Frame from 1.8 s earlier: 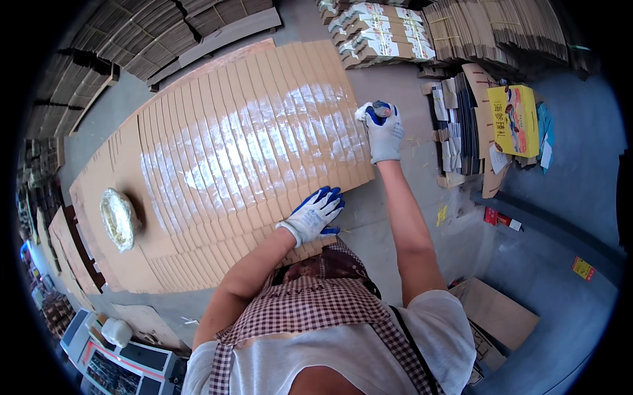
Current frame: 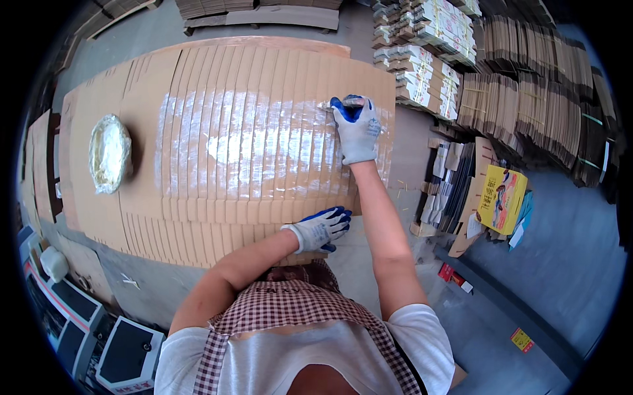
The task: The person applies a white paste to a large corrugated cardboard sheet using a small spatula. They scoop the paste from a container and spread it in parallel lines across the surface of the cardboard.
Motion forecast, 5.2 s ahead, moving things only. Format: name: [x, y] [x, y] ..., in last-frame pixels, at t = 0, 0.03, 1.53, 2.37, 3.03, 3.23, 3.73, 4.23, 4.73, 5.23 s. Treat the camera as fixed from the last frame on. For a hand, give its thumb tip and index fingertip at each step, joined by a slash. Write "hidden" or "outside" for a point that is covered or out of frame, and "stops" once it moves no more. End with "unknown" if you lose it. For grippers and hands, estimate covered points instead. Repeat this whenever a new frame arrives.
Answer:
small glue brush: [343, 103] [346, 103] [296, 89] [275, 122] [224, 142] [206, 138] [216, 153] [213, 175] [207, 172] [236, 160]
left hand: [335, 248]/[346, 228] [335, 248]/[346, 228] [339, 250]/[349, 227] [333, 267]/[340, 248] [157, 176]/[157, 154] [159, 175]/[159, 152] [161, 175]/[159, 153] [160, 175]/[159, 154] [156, 174]/[158, 153] [153, 174]/[157, 154]
right hand: [343, 106]/[361, 102] [341, 105]/[358, 100] [288, 89]/[304, 83] [269, 128]/[276, 112] [216, 151]/[228, 136] [200, 148]/[211, 135] [211, 172]/[224, 153] [209, 184]/[214, 162] [212, 191]/[204, 174] [238, 180]/[234, 163]

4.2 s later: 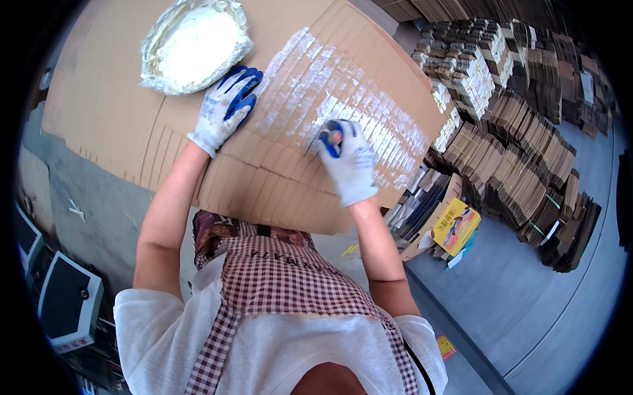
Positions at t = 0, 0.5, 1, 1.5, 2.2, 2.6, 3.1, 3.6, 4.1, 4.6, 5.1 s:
small glue brush: [328, 136] [316, 128] [341, 130] [342, 115] [378, 132] [395, 141] [386, 127] [413, 154] [421, 156] [372, 176] [338, 173]
left hand: [253, 103]/[257, 78] [252, 100]/[256, 77] [250, 99]/[255, 78] [250, 99]/[253, 77] [247, 98]/[252, 78] [245, 97]/[251, 78] stops
right hand: [321, 142]/[333, 124] [309, 148]/[314, 129] [333, 147]/[339, 132] [335, 135]/[343, 117] [371, 134]/[383, 123] [389, 145]/[400, 137] [381, 132]/[390, 125] [408, 153]/[415, 152] [418, 154]/[422, 154] [366, 179]/[379, 165] [333, 198]/[342, 179]

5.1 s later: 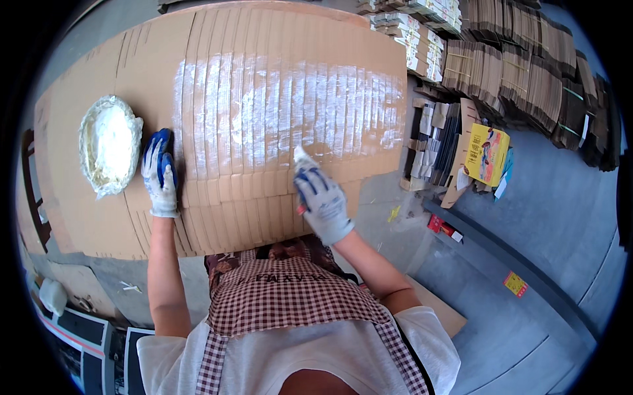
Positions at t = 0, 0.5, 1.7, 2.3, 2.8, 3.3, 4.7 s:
small glue brush: [301, 168] [322, 159] [258, 124] [336, 101] [360, 107] [373, 86] [338, 163]
left hand: [168, 158]/[167, 135] [170, 156]/[167, 135] [173, 157]/[170, 134] [169, 158]/[168, 137] [164, 156]/[163, 136] [163, 157]/[161, 136] [341, 208]/[349, 196]
right hand: [309, 195]/[306, 173] [321, 190]/[317, 167] [268, 151]/[260, 134] [330, 111]/[336, 95] [355, 112]/[365, 102] [365, 91]/[378, 85] [329, 166]/[345, 156]

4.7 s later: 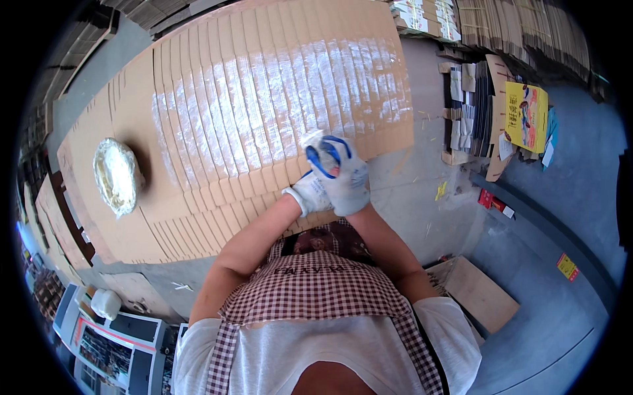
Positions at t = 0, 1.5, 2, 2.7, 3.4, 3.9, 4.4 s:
small glue brush: [320, 150] [350, 144] [354, 151] [411, 120] [413, 107] [419, 94] [441, 94]
right hand: [313, 155]/[326, 141] [345, 150]/[359, 135] [345, 158]/[358, 142] [403, 121]/[418, 115] [407, 106]/[420, 101] [413, 97]/[424, 90] [439, 94]/[448, 93]

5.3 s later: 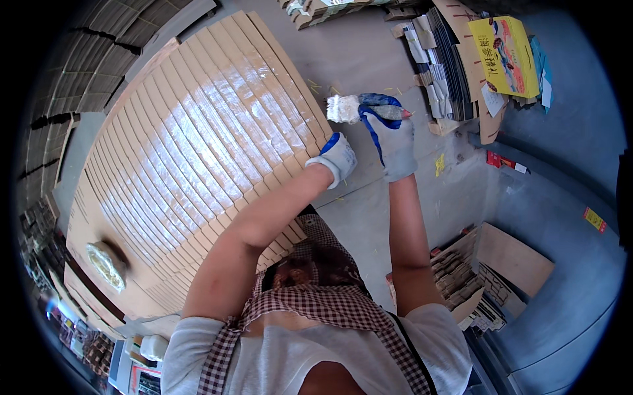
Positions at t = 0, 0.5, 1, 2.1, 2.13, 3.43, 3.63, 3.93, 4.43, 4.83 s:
small glue brush: [360, 110] [345, 116] [317, 99] [291, 60] [300, 54] [96, 271] [105, 262] [107, 264] [97, 238] [216, 126]
left hand: [344, 166]/[345, 158] [361, 162]/[368, 150] [366, 154]/[379, 143] [373, 160]/[373, 152] [372, 161]/[369, 154] [271, 265]/[264, 248] [237, 264]/[231, 250] [226, 269]/[223, 259] [253, 270]/[254, 255] [314, 264]/[313, 250]
right hand: [364, 116]/[367, 103] [339, 127]/[348, 109] [319, 107]/[326, 87] [289, 68]/[296, 48] [298, 61]/[306, 42] [99, 275]/[92, 265] [109, 268]/[103, 259] [113, 271]/[106, 260] [92, 227]/[96, 234] [234, 111]/[229, 110]

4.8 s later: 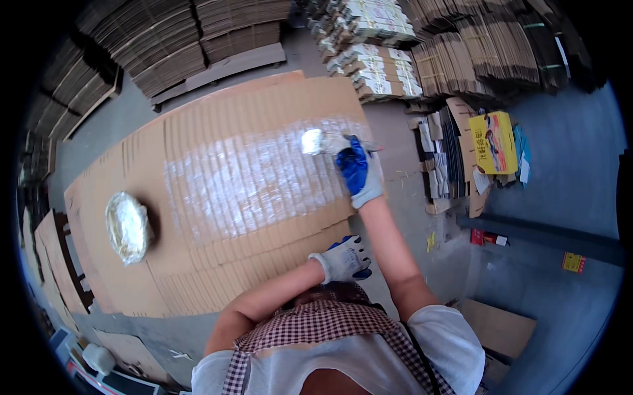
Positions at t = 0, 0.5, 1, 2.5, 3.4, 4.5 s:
small glue brush: [331, 144] [369, 119] [355, 132] [386, 143] [384, 174] [350, 131]
left hand: [365, 274]/[361, 265] [402, 213]/[404, 206] [400, 211]/[404, 202] [403, 205]/[407, 200] [401, 202]/[410, 197] [404, 207]/[408, 199]
right hand: [351, 139]/[347, 138] [368, 125]/[377, 116] [357, 140]/[358, 125] [386, 145]/[391, 137] [390, 184]/[391, 169] [352, 145]/[354, 128]

